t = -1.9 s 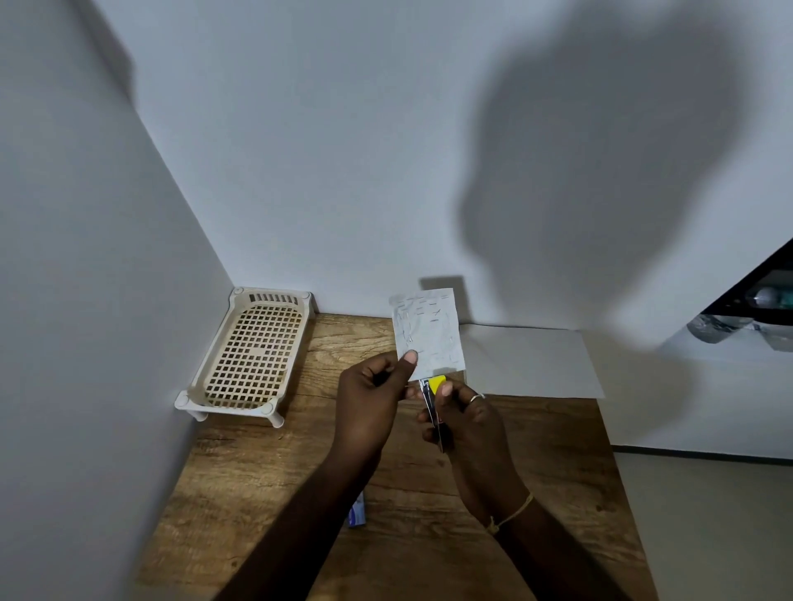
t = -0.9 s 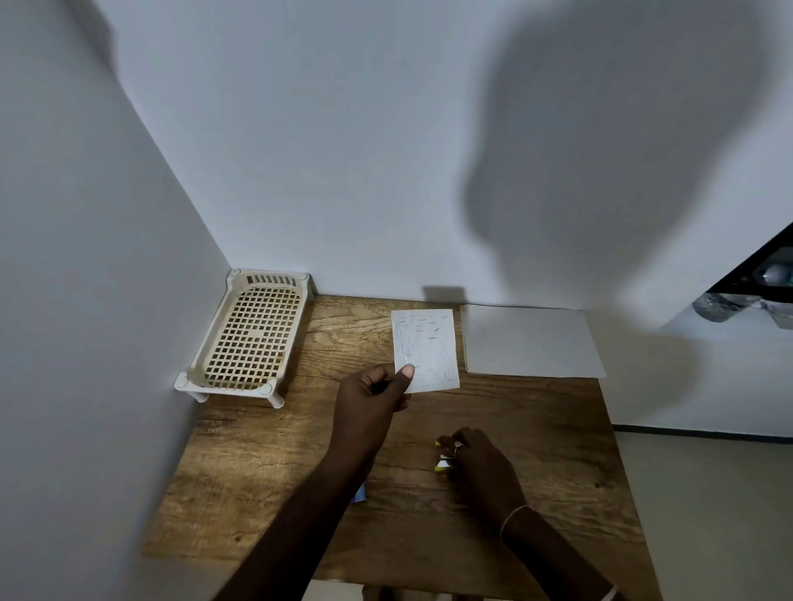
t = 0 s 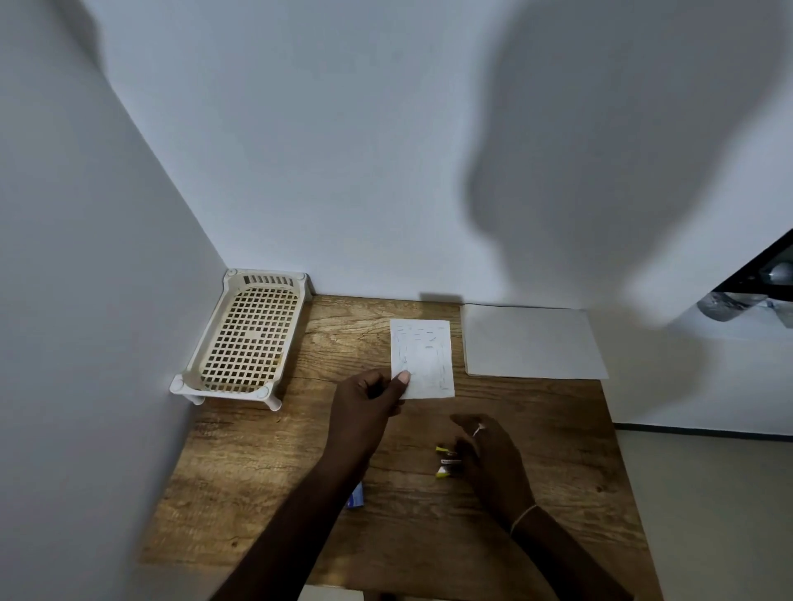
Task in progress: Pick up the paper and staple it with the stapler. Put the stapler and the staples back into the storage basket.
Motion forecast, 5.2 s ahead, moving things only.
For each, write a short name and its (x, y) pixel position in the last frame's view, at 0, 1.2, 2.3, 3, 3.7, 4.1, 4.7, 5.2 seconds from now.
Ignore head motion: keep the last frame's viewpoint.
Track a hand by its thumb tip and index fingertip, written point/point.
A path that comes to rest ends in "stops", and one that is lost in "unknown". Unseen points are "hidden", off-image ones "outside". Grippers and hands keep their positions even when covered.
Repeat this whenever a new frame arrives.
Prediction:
small white paper with writing: (421, 358) (431, 347) (420, 385) (421, 364) (425, 318) stops
yellow and silver stapler: (450, 463) (450, 463) (450, 463) (450, 463) (450, 463) (450, 463) (459, 497) (459, 491)
left hand: (405, 373)/(410, 380) (412, 359)/(410, 351) (404, 394)/(397, 385) (415, 409)/(410, 380) (419, 362)/(414, 336) (412, 368)/(413, 338) (431, 487)/(426, 453) (472, 542)/(461, 508)
right hand: (454, 438)/(451, 411) (456, 358)/(461, 352) (441, 391)/(445, 394) (428, 400)/(430, 385) (431, 344)/(435, 338) (437, 355)/(442, 342) (459, 473)/(463, 444) (456, 466)/(459, 444)

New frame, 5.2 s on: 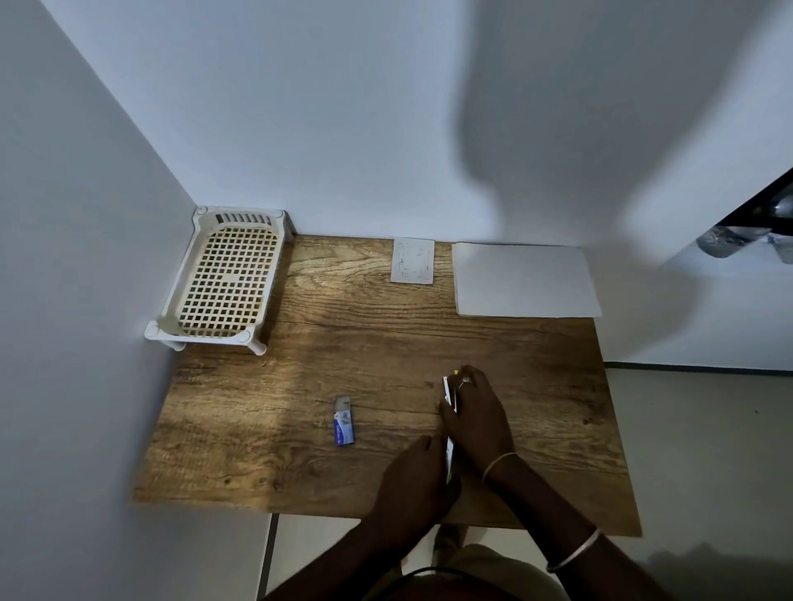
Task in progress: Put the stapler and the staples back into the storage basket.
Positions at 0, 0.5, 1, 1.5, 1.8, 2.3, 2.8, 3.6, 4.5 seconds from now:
yellow and silver stapler: (449, 427) (439, 417) (427, 418) (408, 437) stops
small blue staple box: (343, 424) (343, 424) (343, 424) (342, 423) (342, 421) (342, 416) (348, 420) (366, 403) (371, 396)
strip of metal staples: (495, 406) (495, 406) (495, 406) hidden hidden hidden hidden (403, 366) (379, 361)
left hand: (460, 473)/(451, 442) (432, 450)/(439, 431) (424, 435)/(432, 401) (360, 431)/(332, 400) (359, 424)/(325, 395) (353, 422)/(330, 392) (360, 428)/(340, 394) (383, 416)/(361, 380) (387, 403)/(362, 365)
right hand: (446, 404)/(449, 383) (447, 409)/(447, 377) (441, 413)/(437, 389) (479, 387)/(485, 376) (489, 412)/(495, 407) (489, 403)/(492, 404) (492, 410)/(491, 404) (399, 371)/(401, 361) (380, 357)/(375, 355)

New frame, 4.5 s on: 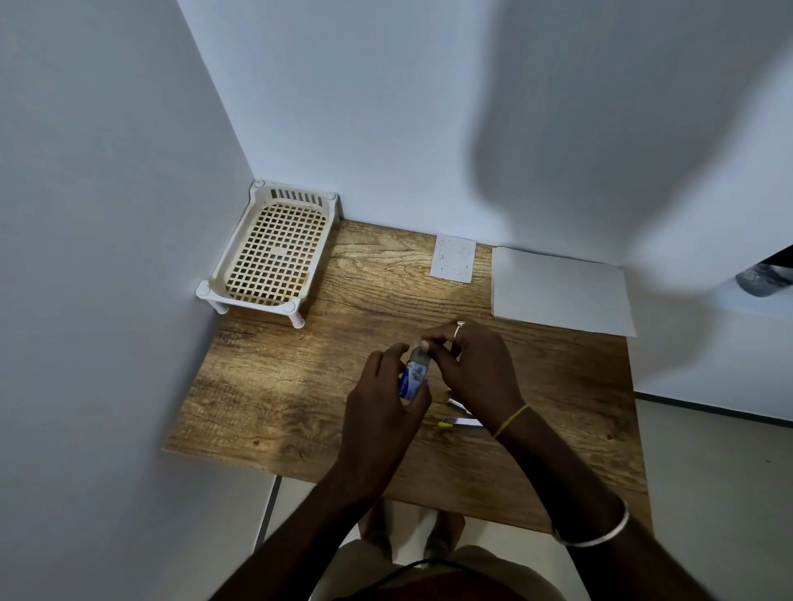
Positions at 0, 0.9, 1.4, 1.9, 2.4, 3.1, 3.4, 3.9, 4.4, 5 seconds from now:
yellow and silver stapler: (461, 415) (461, 415) (461, 415) (461, 415) (461, 415) (461, 415) (461, 415) (461, 415) (479, 430) (486, 411)
small blue staple box: (413, 377) (412, 374) (412, 377) (418, 380) (420, 373) (418, 379) (415, 389) (411, 398) (468, 417) (469, 413)
left hand: (428, 386)/(407, 346) (427, 384)/(408, 343) (428, 381)/(414, 347) (433, 384)/(419, 358) (438, 378)/(417, 341) (436, 374)/(413, 339) (430, 387)/(416, 354) (413, 409)/(415, 369) (450, 424)/(476, 380) (455, 420)/(477, 375)
right hand: (426, 342)/(420, 339) (437, 345)/(432, 336) (429, 362)/(426, 356) (433, 365)/(431, 359) (433, 352)/(429, 345) (431, 368)/(428, 360) (426, 376)/(422, 372) (454, 389)/(445, 373) (463, 426)/(467, 397) (477, 417)/(468, 400)

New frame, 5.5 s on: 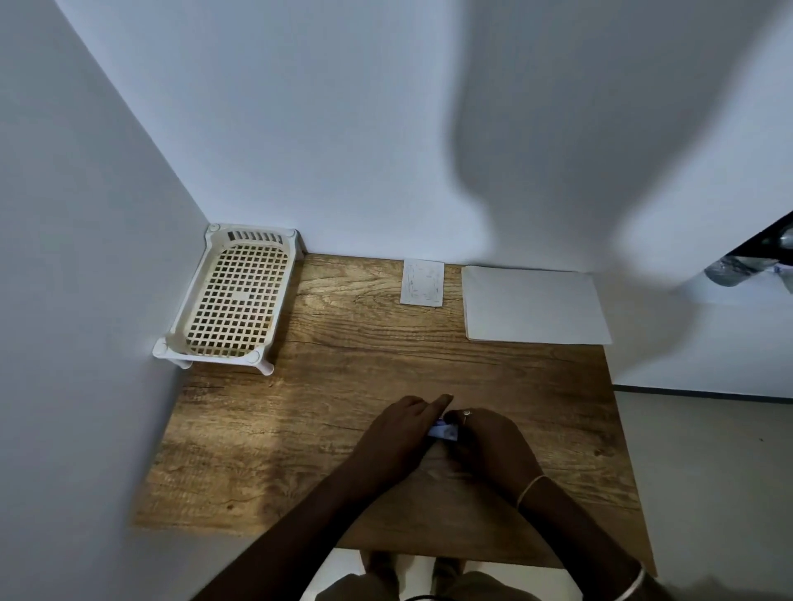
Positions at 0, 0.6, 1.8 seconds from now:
yellow and silver stapler: (398, 401) (317, 318) hidden
small blue staple box: (442, 430) (330, 327) (240, 256)
left hand: (432, 431)/(445, 387) (321, 340)/(329, 298) (228, 269)/(238, 247)
right hand: (447, 437)/(440, 416) (335, 335)/(336, 326) (249, 264)/(258, 256)

